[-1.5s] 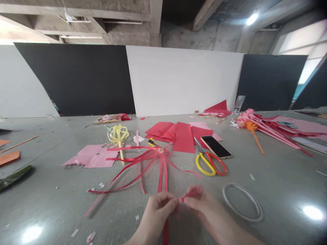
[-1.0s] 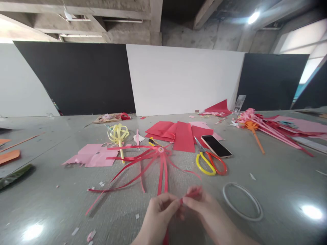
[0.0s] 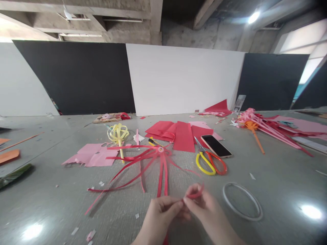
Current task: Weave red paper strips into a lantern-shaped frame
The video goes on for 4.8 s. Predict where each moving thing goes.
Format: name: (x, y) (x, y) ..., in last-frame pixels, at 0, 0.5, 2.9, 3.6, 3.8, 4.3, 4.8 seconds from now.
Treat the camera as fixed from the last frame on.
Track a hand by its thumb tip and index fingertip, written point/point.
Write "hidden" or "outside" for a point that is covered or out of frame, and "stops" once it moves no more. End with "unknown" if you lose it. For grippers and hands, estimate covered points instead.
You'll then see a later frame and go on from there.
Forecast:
red paper strip frame: (159, 154) (159, 155) (147, 163) (151, 155) (150, 149) (153, 155) (153, 167)
left hand: (185, 203)/(190, 208) (181, 201)/(180, 209) (153, 148)/(155, 153) (155, 145)/(151, 149) (148, 138)/(149, 139) (151, 143)/(152, 144) (139, 157)/(159, 162)
right hand: (185, 198)/(189, 198) (190, 187)/(186, 191) (196, 168)/(195, 169) (184, 163)/(173, 159) (199, 163)/(181, 158) (193, 139)/(187, 135) (165, 157)/(168, 159)

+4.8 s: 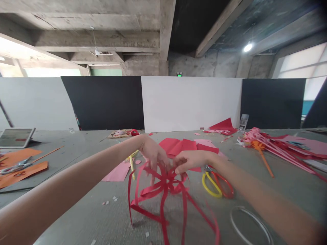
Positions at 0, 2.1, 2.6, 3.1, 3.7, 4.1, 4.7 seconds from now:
red paper strip frame: (166, 182) (181, 186) (178, 191) (175, 193) (177, 194) (177, 195) (170, 184)
left hand: (156, 173)/(171, 178) (165, 190)/(172, 193) (166, 228)/(181, 221) (164, 209)/(170, 200) (158, 177)/(157, 176) (161, 167)/(160, 165) (169, 171)/(173, 163)
right hand: (176, 174)/(178, 176) (200, 192)/(194, 180) (191, 193)/(183, 191) (176, 199)/(171, 187) (175, 181)/(170, 180) (175, 183)/(169, 171) (197, 189)/(193, 189)

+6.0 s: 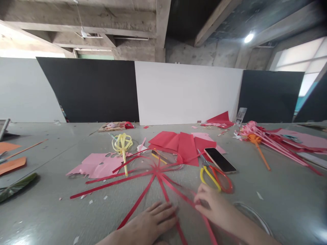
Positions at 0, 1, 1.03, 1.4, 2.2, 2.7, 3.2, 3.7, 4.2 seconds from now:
thin white tape roll: (252, 220) (252, 220) (252, 220) (252, 220) (252, 220) (252, 220) (230, 194) (200, 214) (207, 213)
left hand: outside/(183, 220) outside/(188, 233) outside/(188, 232) outside/(183, 234) (191, 235)/(192, 231) (196, 226)/(188, 224) (188, 219)/(186, 215) (183, 209)/(186, 202) (189, 217)/(187, 220)
right hand: (198, 204)/(196, 207) (197, 221)/(203, 224) (199, 223)/(205, 226) (208, 225)/(198, 224) (197, 223)/(189, 214) (211, 193)/(212, 194) (221, 196)/(223, 203) (201, 232)/(199, 242) (207, 224)/(194, 213)

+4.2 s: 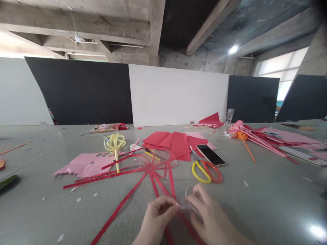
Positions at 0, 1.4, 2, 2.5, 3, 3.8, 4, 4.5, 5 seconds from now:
left hand: (179, 205)/(178, 209) (177, 210)/(182, 207) (177, 216)/(185, 206) (179, 216)/(185, 206) (178, 215)/(184, 210) (178, 216)/(180, 214) (178, 216)/(183, 219) (179, 213)/(181, 226) (183, 217)/(179, 229)
right hand: (198, 212)/(185, 203) (190, 199)/(188, 193) (190, 213)/(185, 196) (189, 212)/(185, 196) (190, 212)/(184, 197) (188, 214)/(186, 218) (188, 215)/(186, 220) (189, 216)/(185, 223) (193, 221)/(189, 230)

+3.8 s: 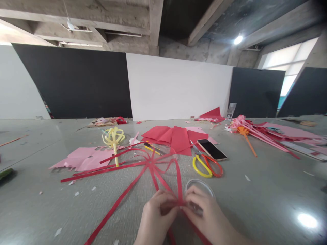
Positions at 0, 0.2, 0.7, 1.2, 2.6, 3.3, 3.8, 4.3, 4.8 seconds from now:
thin white tape roll: (200, 193) (200, 193) (200, 193) (200, 193) (197, 194) (193, 194) (209, 190) (239, 199) (236, 200)
left hand: (178, 209)/(180, 207) (178, 210)/(182, 212) (179, 207)/(181, 219) (183, 210)/(179, 222) (186, 206)/(183, 218) (199, 244)/outside (164, 204)/(166, 200) (148, 186)/(153, 168) (145, 170)/(148, 166)
right hand: (188, 207)/(186, 211) (188, 208)/(186, 213) (189, 210)/(185, 217) (193, 215)/(190, 224) (192, 213)/(188, 219) (191, 201)/(188, 183) (208, 193)/(196, 170) (215, 184)/(202, 167) (218, 185)/(203, 168)

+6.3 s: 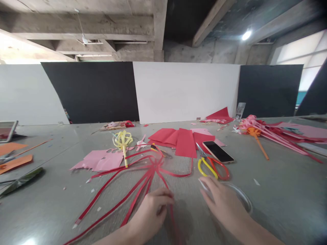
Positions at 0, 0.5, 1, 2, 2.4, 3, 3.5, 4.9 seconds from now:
left hand: (163, 208)/(179, 209) (169, 179)/(167, 178) (168, 176)/(164, 169) (179, 211)/(181, 218) (181, 217)/(182, 224) (181, 219)/(183, 227) (183, 219)/(183, 228) (183, 223)/(183, 233)
right hand: (206, 189)/(199, 182) (192, 220)/(190, 223) (186, 213)/(186, 219) (188, 218)/(180, 212) (189, 219)/(181, 186) (186, 218)/(180, 191) (186, 219)/(179, 192) (190, 226)/(191, 239)

